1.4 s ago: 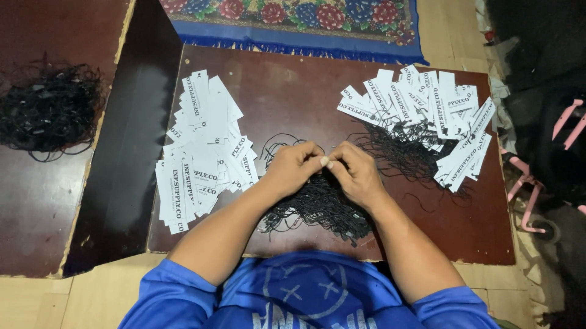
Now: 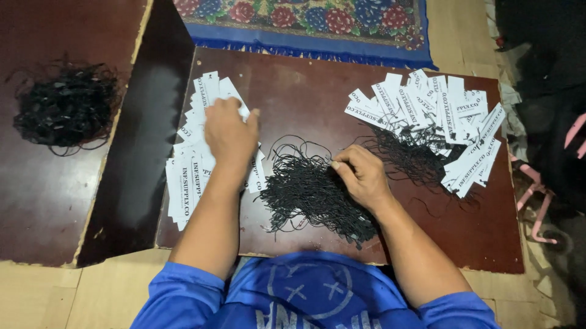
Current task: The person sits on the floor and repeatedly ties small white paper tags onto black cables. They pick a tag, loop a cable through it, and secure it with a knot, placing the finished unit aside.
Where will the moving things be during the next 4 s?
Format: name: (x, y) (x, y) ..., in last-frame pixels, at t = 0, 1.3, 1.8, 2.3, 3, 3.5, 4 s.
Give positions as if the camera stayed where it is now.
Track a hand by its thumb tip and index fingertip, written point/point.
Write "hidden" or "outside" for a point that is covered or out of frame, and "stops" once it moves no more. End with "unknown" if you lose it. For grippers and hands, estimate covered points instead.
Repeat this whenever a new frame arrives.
white paper tag: hidden hidden hidden (196, 99) (221, 82) (246, 108) (297, 136)
left hand: (255, 114)/(239, 109) (218, 113)/(207, 115) (206, 108)/(201, 112) (204, 105)/(202, 109) (225, 97)/(224, 97) (239, 107)/(213, 80) (287, 124)/(277, 115)

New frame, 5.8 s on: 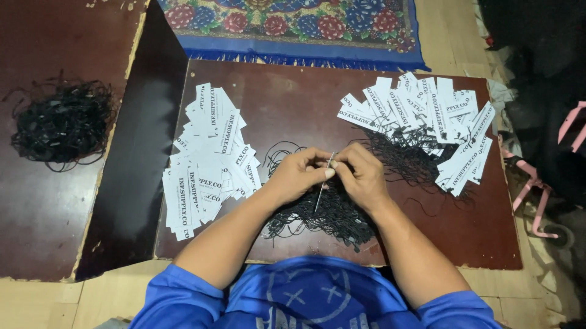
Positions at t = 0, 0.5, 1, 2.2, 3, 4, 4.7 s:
left hand: (332, 173)/(335, 157) (328, 168)/(331, 160) (328, 167)/(331, 159) (322, 165)/(327, 160) (324, 166)/(324, 166) stops

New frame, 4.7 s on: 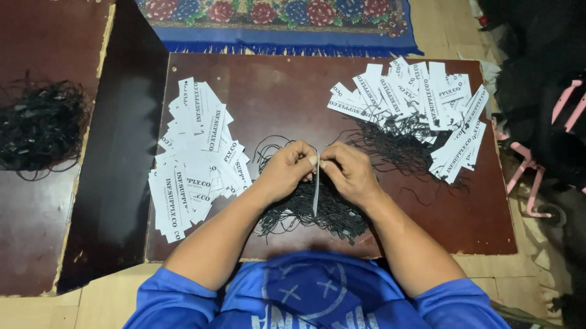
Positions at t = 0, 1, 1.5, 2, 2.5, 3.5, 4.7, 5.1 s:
white paper tag: (317, 186) (303, 165) (326, 130) (367, 103) (392, 95) stops
thin black cord loop: (316, 157) (311, 150) (321, 153) (333, 144) (388, 133) hidden hidden hidden
left hand: (314, 159)/(315, 163) (289, 136)/(288, 139) (306, 156)/(307, 148) (298, 150)/(296, 155) (310, 161)/(313, 158) (283, 135)/(286, 129) (298, 151)/(301, 146) (297, 151)/(301, 146)
right hand: (321, 160)/(320, 161) (330, 158)/(329, 159) (340, 145)/(339, 146) (370, 128)/(370, 132) (417, 118)/(429, 111) (453, 116)/(459, 114) (319, 158)/(327, 157) (334, 147)/(328, 146)

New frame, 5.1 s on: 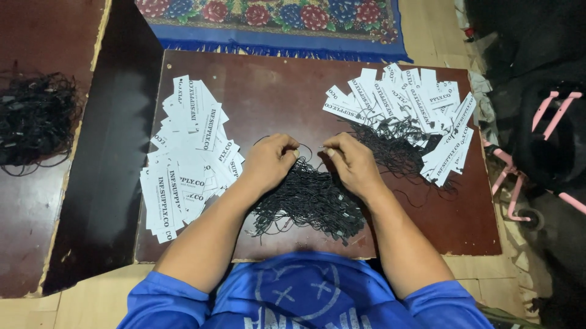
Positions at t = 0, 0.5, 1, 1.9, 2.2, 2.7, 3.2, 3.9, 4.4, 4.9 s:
thin black cord loop: (309, 153) (312, 151) (314, 158) (324, 145) (324, 143) (314, 139) (308, 147) (309, 160) stops
left hand: (292, 152)/(297, 148) (307, 161)/(310, 138) (314, 175)/(317, 142) (297, 153)/(301, 152) (292, 150)/(293, 150) (265, 131)/(265, 132) (274, 137)/(279, 133) (313, 162)/(314, 150) (310, 161)/(315, 151) (308, 159)/(309, 164)
right hand: (330, 149)/(324, 148) (325, 155)/(319, 153) (323, 154)/(317, 155) (355, 136)/(351, 132) (359, 137)/(357, 131) (367, 134)/(366, 127) (339, 147)/(334, 143) (308, 170)/(308, 165) (314, 162)/(315, 166) (314, 162)/(315, 165)

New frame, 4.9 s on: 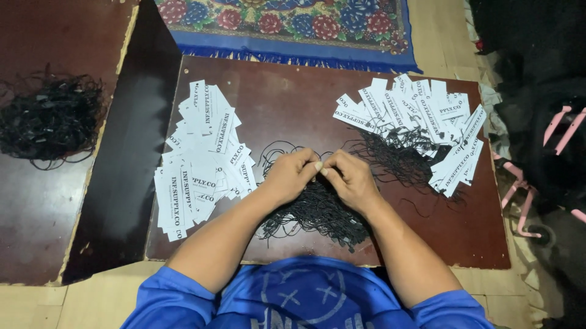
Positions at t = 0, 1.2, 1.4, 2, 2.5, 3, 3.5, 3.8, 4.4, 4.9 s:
white paper tag: hidden hidden hidden hidden (206, 118) (214, 108) (258, 133) (280, 146) (292, 155) (304, 167)
left hand: (318, 164)/(318, 169) (296, 145)/(294, 144) (252, 123)/(243, 118) (220, 133)/(206, 126) (211, 124)/(210, 127) (216, 108)/(221, 112) (258, 120)/(257, 103) (282, 134)/(286, 114) (293, 144)/(300, 129) (313, 157)/(318, 146)
right hand: (323, 168)/(324, 171) (330, 162)/(329, 165) stops

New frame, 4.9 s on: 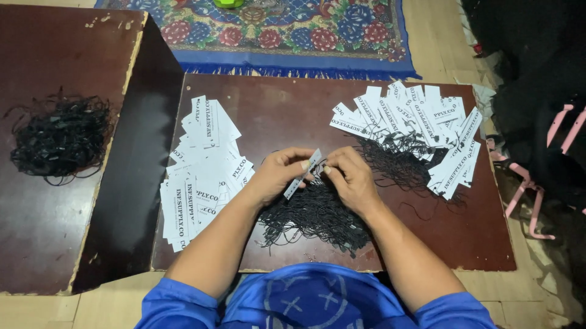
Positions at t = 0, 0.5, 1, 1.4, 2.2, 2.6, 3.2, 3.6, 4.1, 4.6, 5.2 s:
thin black cord loop: (323, 166) (324, 169) (322, 171) (321, 172) (318, 171) (317, 170) (317, 168) (319, 171) (304, 168) (316, 176) (312, 166)
white paper tag: (302, 175) (309, 183) (308, 188) (309, 189) (309, 195) (308, 195) (307, 197) (303, 192) (309, 168) (316, 162) (322, 153)
left hand: (310, 164)/(315, 153) (319, 179)/(322, 163) (312, 171)/(320, 166) (313, 171)/(319, 169) (314, 172)/(316, 175) (314, 171)/(315, 177) (312, 170)/(313, 178) (313, 171)/(316, 176) (292, 150)/(292, 153) (315, 178)/(314, 172) (299, 155)/(296, 161)
right hand: (325, 166)/(327, 168) (326, 166)/(327, 171) (323, 170)/(327, 174) (322, 171)/(325, 175) (319, 176)/(325, 179) (319, 177)/(324, 179) (317, 178)/(318, 178) (320, 177)/(318, 173) (323, 175)/(326, 177) (326, 171)/(329, 174) (331, 166)/(334, 168)

